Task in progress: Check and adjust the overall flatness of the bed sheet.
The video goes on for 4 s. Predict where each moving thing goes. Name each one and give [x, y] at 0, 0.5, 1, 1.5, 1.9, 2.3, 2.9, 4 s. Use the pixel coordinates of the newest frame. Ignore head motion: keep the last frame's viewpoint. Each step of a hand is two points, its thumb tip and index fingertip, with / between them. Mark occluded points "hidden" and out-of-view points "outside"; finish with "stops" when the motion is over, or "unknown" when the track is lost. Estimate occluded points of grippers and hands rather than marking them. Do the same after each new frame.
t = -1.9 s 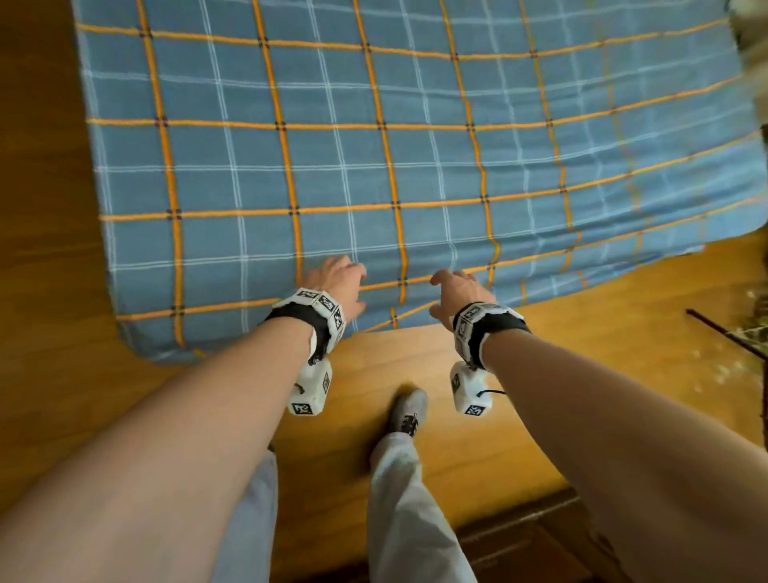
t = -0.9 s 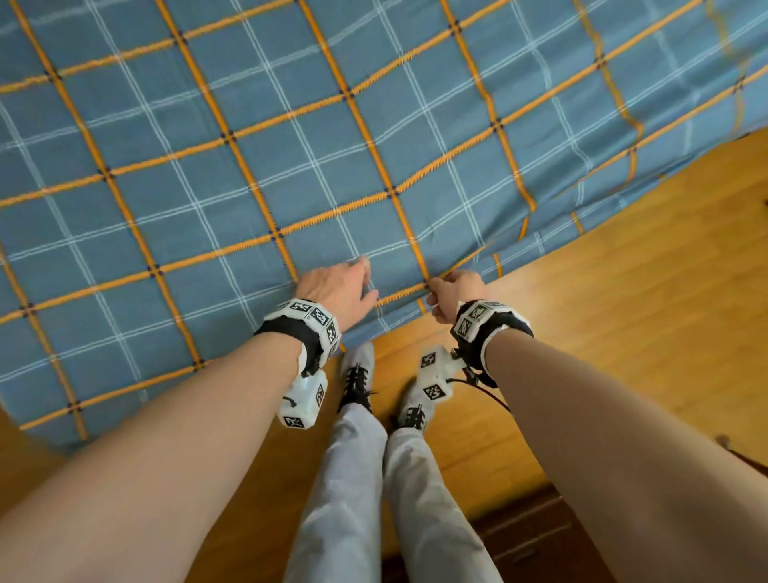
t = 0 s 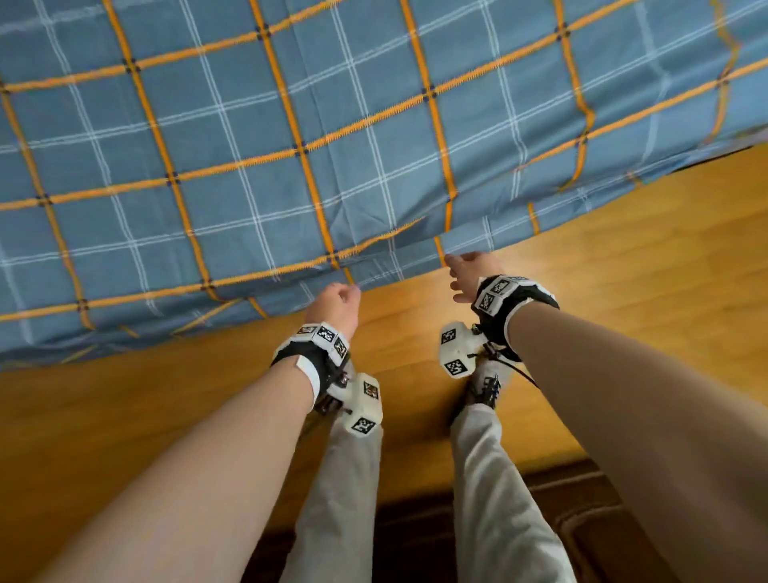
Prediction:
blue plaid bed sheet: [348, 132] [352, 197] [350, 192] [346, 184] [336, 201] [348, 197] [358, 197] [353, 223]
left hand: [362, 284]/[361, 297] [351, 253]/[356, 248] [363, 248]/[363, 245] [358, 252]/[362, 258] [350, 242]/[343, 245] [352, 246]/[356, 255] [345, 270]/[355, 285] [354, 286]/[358, 291]
right hand: [444, 254]/[444, 274] [431, 232]/[428, 247] [434, 216]/[436, 218] [419, 227]/[418, 232] [423, 215]/[423, 221] [429, 248]/[432, 254] [440, 245]/[443, 257] [450, 276]/[448, 286]

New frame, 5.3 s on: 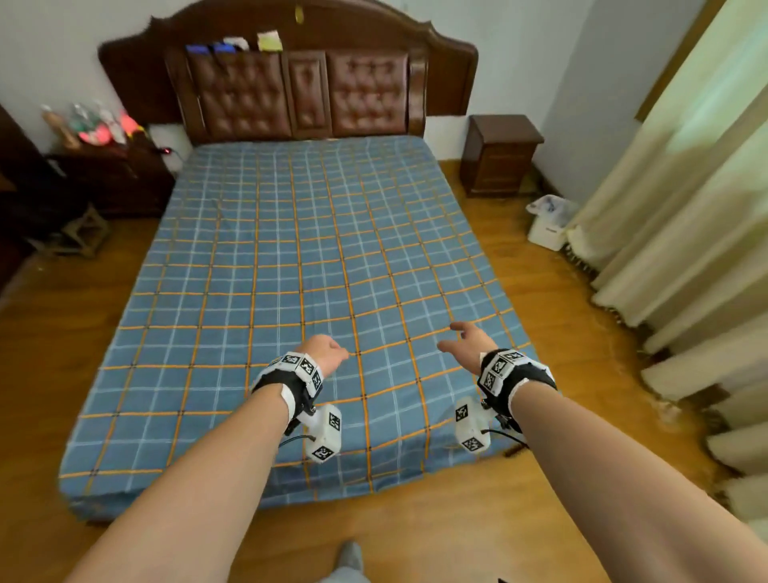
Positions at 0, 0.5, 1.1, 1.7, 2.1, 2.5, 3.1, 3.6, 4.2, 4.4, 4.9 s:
blue plaid bed sheet: [306, 295] [306, 295] [306, 295] [306, 295] [306, 295] [306, 295] [306, 295] [306, 295] [233, 197] [230, 199] [210, 205]
left hand: [346, 352]/[343, 356] [384, 326]/[381, 328] [82, 433]/[77, 426] outside outside outside outside [110, 146]/[124, 146] [197, 210]/[216, 201] [172, 211]/[198, 207] [156, 215]/[176, 213]
right hand: [436, 343]/[451, 326] [457, 329]/[464, 314] [195, 381]/[206, 355] outside outside outside [7, 193]/[25, 202] [124, 172]/[144, 178] [204, 210]/[221, 210] [178, 214]/[200, 212] [155, 225]/[171, 222]

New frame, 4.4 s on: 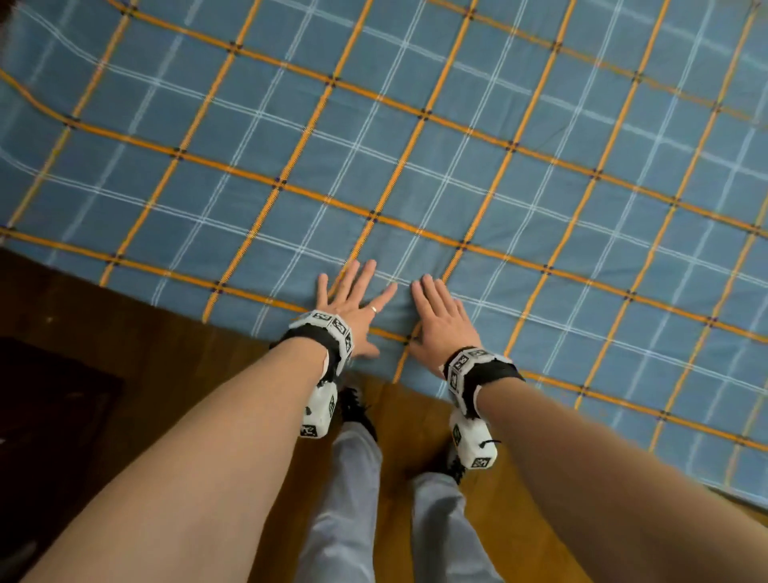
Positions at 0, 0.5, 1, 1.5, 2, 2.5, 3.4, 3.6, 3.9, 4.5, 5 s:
blue plaid bed sheet: [432, 180] [449, 255] [437, 282] [456, 289] [481, 310] [483, 310] [586, 335] [593, 336] [621, 334] outside outside
left hand: [378, 353]/[391, 281] [386, 396]/[391, 345] [392, 378]/[390, 373] [399, 389]/[399, 373] [404, 390]/[399, 385] [406, 388]/[402, 384] [522, 432]/[527, 422] [525, 433]/[528, 424] [555, 415]/[568, 378] [700, 476]/[700, 443] outside
right hand: [409, 339]/[418, 281] [429, 402]/[421, 362] [427, 387]/[429, 384] [454, 413]/[465, 380] [476, 409]/[478, 404] [471, 412]/[476, 414] [547, 441]/[549, 436] [544, 438]/[547, 436] [625, 431]/[627, 462] [676, 517]/[668, 535] outside

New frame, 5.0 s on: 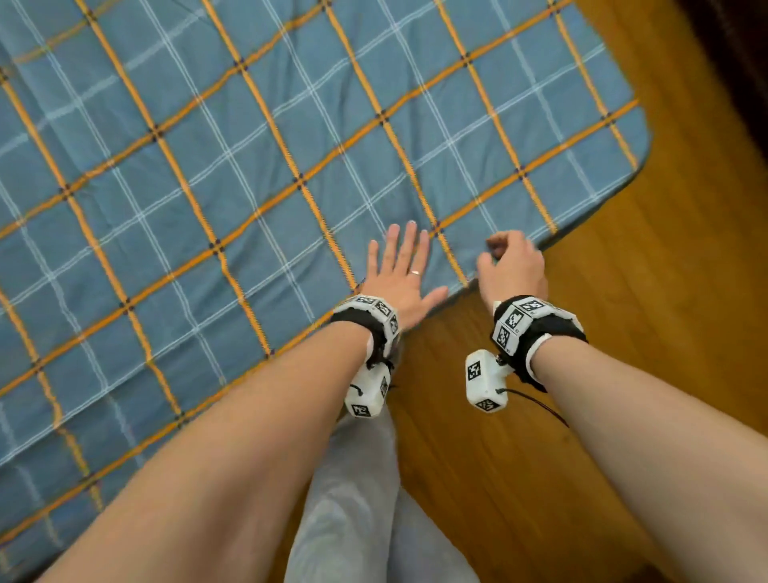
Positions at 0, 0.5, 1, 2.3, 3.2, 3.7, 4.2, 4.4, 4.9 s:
blue plaid bed sheet: [264, 186] [279, 142] [298, 139] [313, 119] [314, 150] [50, 145] [50, 145] [50, 145] [241, 185]
left hand: [444, 287]/[425, 237] [495, 214]/[465, 155] [579, 190]/[560, 135] [641, 201]/[644, 126] [659, 191]/[670, 128] [594, 401]/[526, 312] [323, 582]/[274, 505] [330, 384]/[296, 348] [341, 294]/[343, 291]
right hand: [488, 252]/[491, 240] [532, 182]/[557, 209] [608, 158]/[632, 186] [644, 165]/[637, 171] [652, 192]/[658, 195] [708, 266]/[671, 223] [454, 420]/[421, 350] [391, 309]/[368, 269] [380, 250]/[381, 244]

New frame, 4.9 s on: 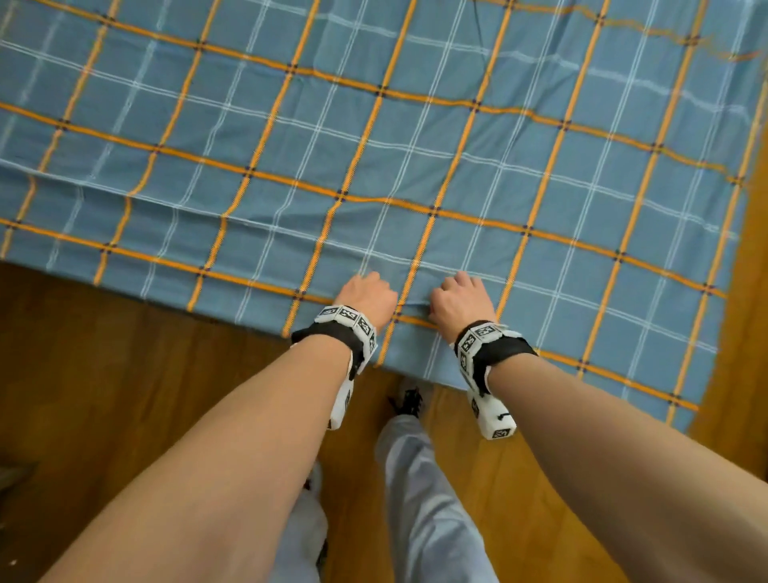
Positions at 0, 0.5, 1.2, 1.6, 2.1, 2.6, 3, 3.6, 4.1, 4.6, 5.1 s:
blue plaid bed sheet: [396, 174] [382, 183] [373, 186] [398, 205] [398, 214] [409, 224] [438, 228] [501, 240] [515, 247] [532, 246] [485, 225]
left hand: [383, 307]/[386, 306] [372, 282]/[373, 279] [388, 341]/[393, 316] [386, 328]/[388, 320] [392, 378]/[393, 349] [379, 366]/[383, 362] [478, 373]/[478, 351] [550, 408]/[586, 376] [554, 432]/[618, 393] [578, 456]/[641, 416] [524, 418]/[517, 358]
right hand: [438, 307]/[441, 303] [430, 296]/[435, 293] [430, 357]/[444, 332] [443, 340]/[449, 336] [451, 387]/[457, 363] [463, 400]/[461, 396] [547, 397]/[538, 434] [629, 433]/[608, 441] [638, 433]/[621, 447] [639, 449]/[621, 459] [568, 412]/[552, 433]

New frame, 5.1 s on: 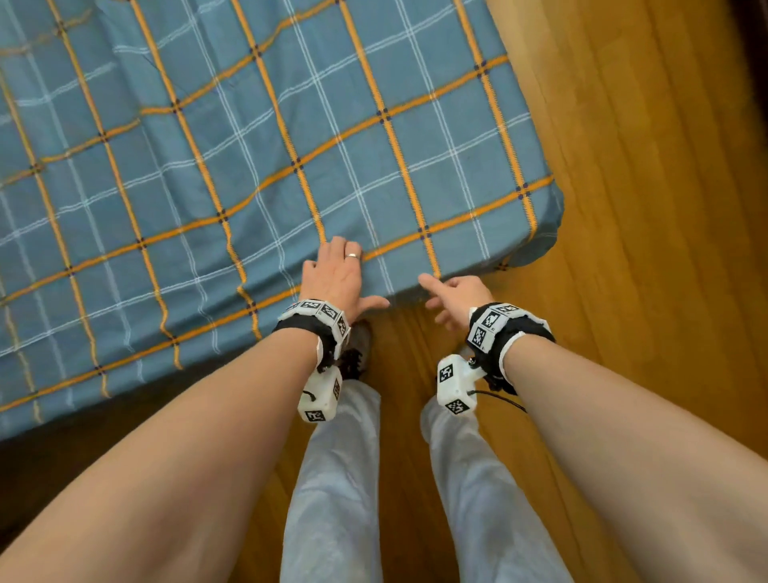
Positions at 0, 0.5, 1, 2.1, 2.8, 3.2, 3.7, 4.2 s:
blue plaid bed sheet: [252, 168] [212, 228] [178, 260] outside outside outside outside outside
left hand: [389, 303]/[355, 258] [280, 344]/[270, 335] [227, 352]/[219, 360] [28, 422]/[54, 427] outside outside outside outside
right hand: [421, 271]/[430, 296] [350, 309]/[353, 334] [268, 340]/[298, 337] [102, 396]/[134, 401] [30, 424]/[69, 428] [23, 432]/[44, 437] outside outside

